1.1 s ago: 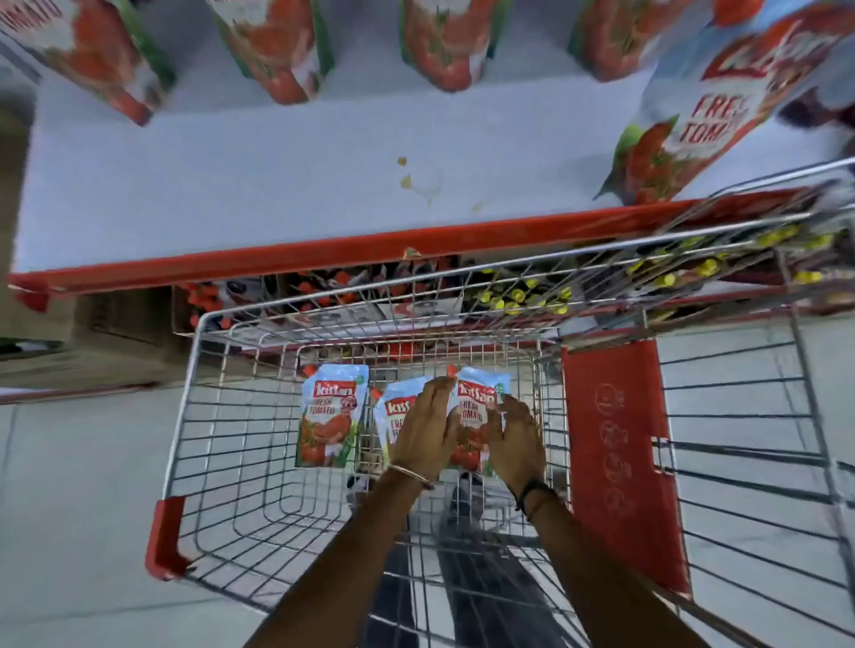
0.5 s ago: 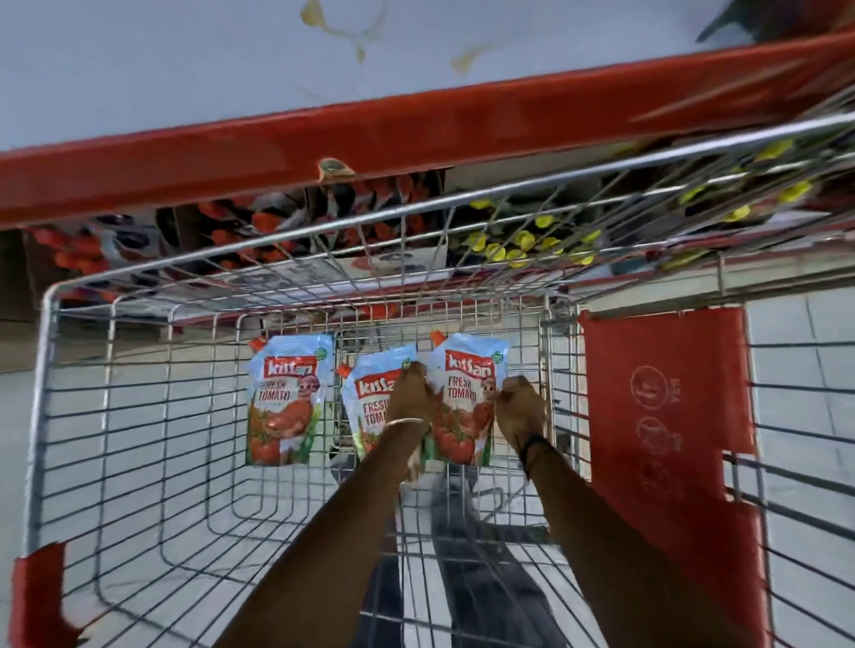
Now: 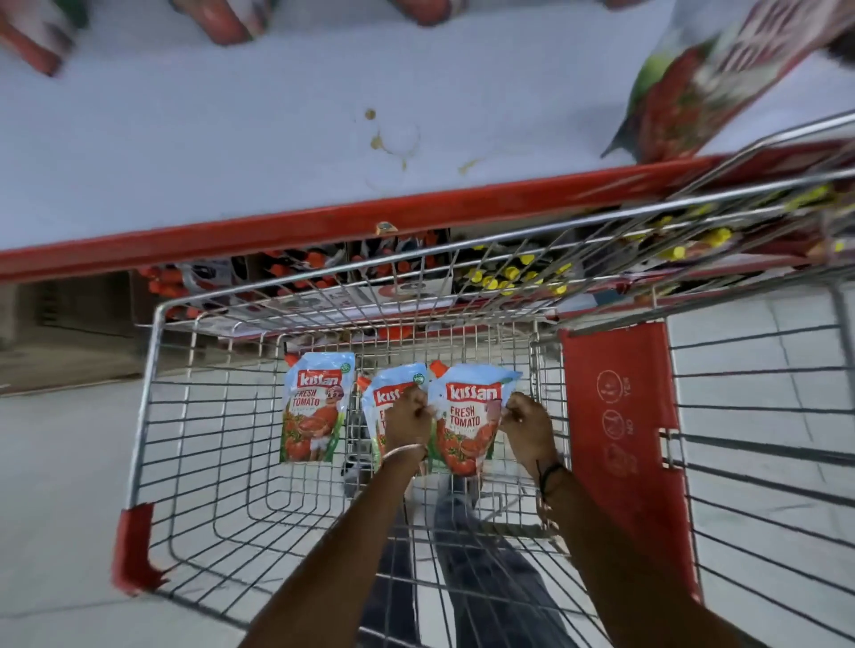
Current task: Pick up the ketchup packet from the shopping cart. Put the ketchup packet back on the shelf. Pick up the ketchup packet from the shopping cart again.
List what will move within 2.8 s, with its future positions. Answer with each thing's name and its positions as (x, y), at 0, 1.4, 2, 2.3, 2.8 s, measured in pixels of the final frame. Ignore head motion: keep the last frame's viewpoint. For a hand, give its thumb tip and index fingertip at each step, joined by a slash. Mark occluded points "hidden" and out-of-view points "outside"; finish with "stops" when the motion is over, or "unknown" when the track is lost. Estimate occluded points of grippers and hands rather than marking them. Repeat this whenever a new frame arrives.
Kissan tomato ketchup pouch: (468, 417) (465, 75) (478, 83) stops
left hand: (429, 409)/(429, 407) (340, 27)/(290, 21) (291, 212)/(281, 178) (336, 378)/(331, 363) (384, 420)/(361, 416)
right hand: (510, 421)/(504, 419) (600, 36)/(573, 34) (535, 213)/(546, 163) (434, 391)/(428, 373) (416, 421)/(418, 418)

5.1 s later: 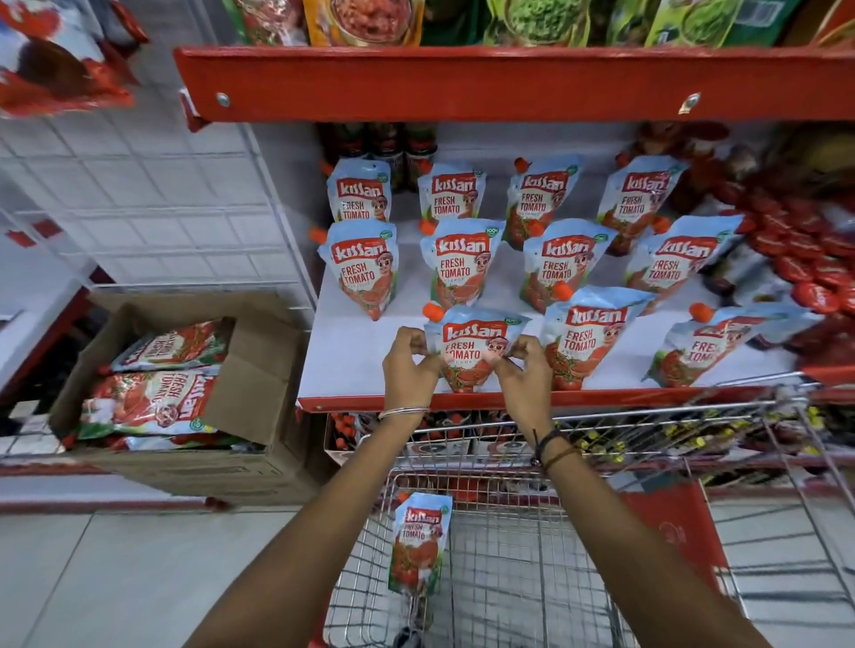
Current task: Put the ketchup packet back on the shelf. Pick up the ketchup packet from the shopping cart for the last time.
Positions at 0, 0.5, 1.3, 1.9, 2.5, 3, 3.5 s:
Kissan tomato ketchup pouch: (419, 542) (419, 542) (421, 540) (437, 544) (406, 475) (362, 359) (361, 349)
left hand: (445, 357)/(427, 343) (410, 433)/(407, 421) (414, 537)/(399, 540) (426, 547)/(417, 548) (388, 492)/(379, 483) (343, 375)/(331, 364) (342, 363)/(334, 354)
right hand: (489, 353)/(504, 352) (470, 453)/(482, 431) (432, 546)/(433, 551) (438, 549)/(445, 549) (417, 484)/(429, 471) (380, 363)/(399, 353) (376, 354)/(394, 347)

